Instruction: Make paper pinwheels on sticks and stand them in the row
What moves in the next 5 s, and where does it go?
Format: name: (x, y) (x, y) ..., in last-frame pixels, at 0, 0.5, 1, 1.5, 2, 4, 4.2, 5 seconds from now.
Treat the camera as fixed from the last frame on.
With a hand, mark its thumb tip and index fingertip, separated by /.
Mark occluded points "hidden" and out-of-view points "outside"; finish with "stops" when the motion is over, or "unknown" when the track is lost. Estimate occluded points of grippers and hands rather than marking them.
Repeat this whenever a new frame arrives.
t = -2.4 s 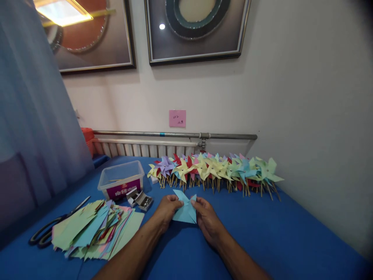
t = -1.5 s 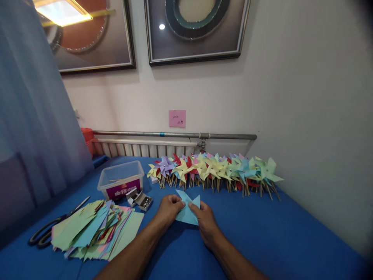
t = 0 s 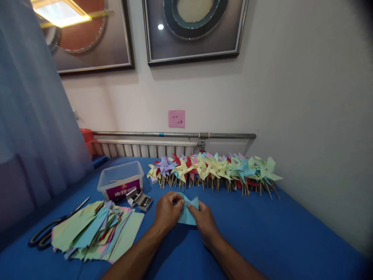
left hand: (181, 200)/(182, 204) (181, 203)/(182, 207) (178, 197)/(178, 202) (189, 204)/(182, 204) (188, 204)/(180, 205) (181, 200)/(175, 202) stops

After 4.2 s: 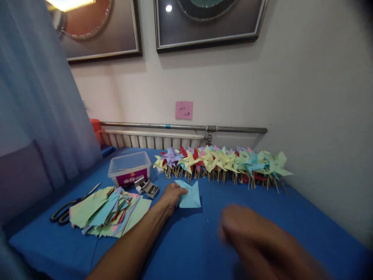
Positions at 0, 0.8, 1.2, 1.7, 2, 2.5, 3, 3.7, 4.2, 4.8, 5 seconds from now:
left hand: (190, 191)/(183, 191) (190, 191)/(184, 192) (192, 192)/(186, 194) (194, 192)/(186, 195) stops
right hand: (213, 216)/(204, 206) (198, 198)/(194, 198) (196, 195)/(197, 202) (197, 192)/(199, 199) (196, 194)/(198, 200) (195, 192)/(198, 186) (194, 192)/(198, 186) (196, 193)/(198, 188) (195, 194)/(197, 188) (196, 192)/(197, 185) (199, 193)/(199, 184)

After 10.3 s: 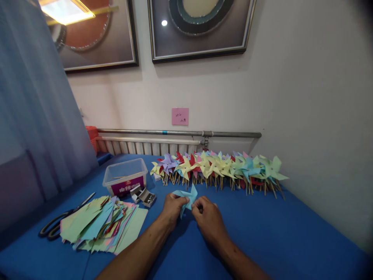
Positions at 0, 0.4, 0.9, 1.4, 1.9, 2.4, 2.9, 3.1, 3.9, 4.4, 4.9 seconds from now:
light blue paper pinwheel: (188, 198) (188, 198) (188, 199) (188, 198) (190, 204) (191, 205) (191, 205) (191, 204) (192, 205) (192, 205) (195, 202)
left hand: (191, 198)/(188, 200) (191, 199)/(189, 199) (191, 198)/(188, 199) (190, 198)/(185, 200) (194, 201)/(191, 202) (194, 202)/(190, 203) (195, 202)/(191, 203) (193, 201)/(186, 203) (194, 203)/(188, 204) (194, 203)/(189, 205) (164, 190)/(165, 193)
right hand: (193, 203)/(195, 212) (193, 204)/(193, 211) (192, 204)/(193, 211) (192, 202)/(194, 208) (190, 201)/(190, 200) (191, 202)/(190, 202) (191, 202)/(189, 201) (192, 201)/(190, 200) (192, 201)/(189, 201) (192, 201)/(191, 201) (195, 200)/(193, 200)

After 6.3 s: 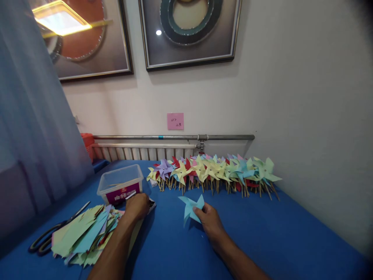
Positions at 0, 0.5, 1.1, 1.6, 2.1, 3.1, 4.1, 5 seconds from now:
small metal thumbtack: hidden hidden (175, 220) hidden hidden (188, 210) (186, 209) hidden
left hand: (146, 204)/(146, 206) (164, 209)/(165, 212) (171, 220)/(177, 223) (173, 220)/(176, 222) (174, 218)/(175, 220) (185, 208)/(187, 210) stops

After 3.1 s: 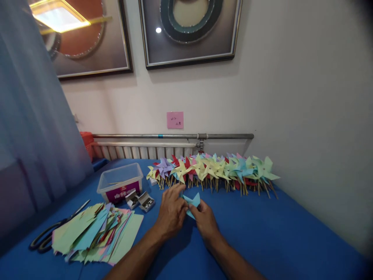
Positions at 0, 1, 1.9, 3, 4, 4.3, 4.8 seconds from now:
right hand: (187, 202)/(186, 200) (185, 203)/(184, 203) (185, 204)/(184, 203) (184, 204)/(185, 203) (184, 205)/(187, 208) stops

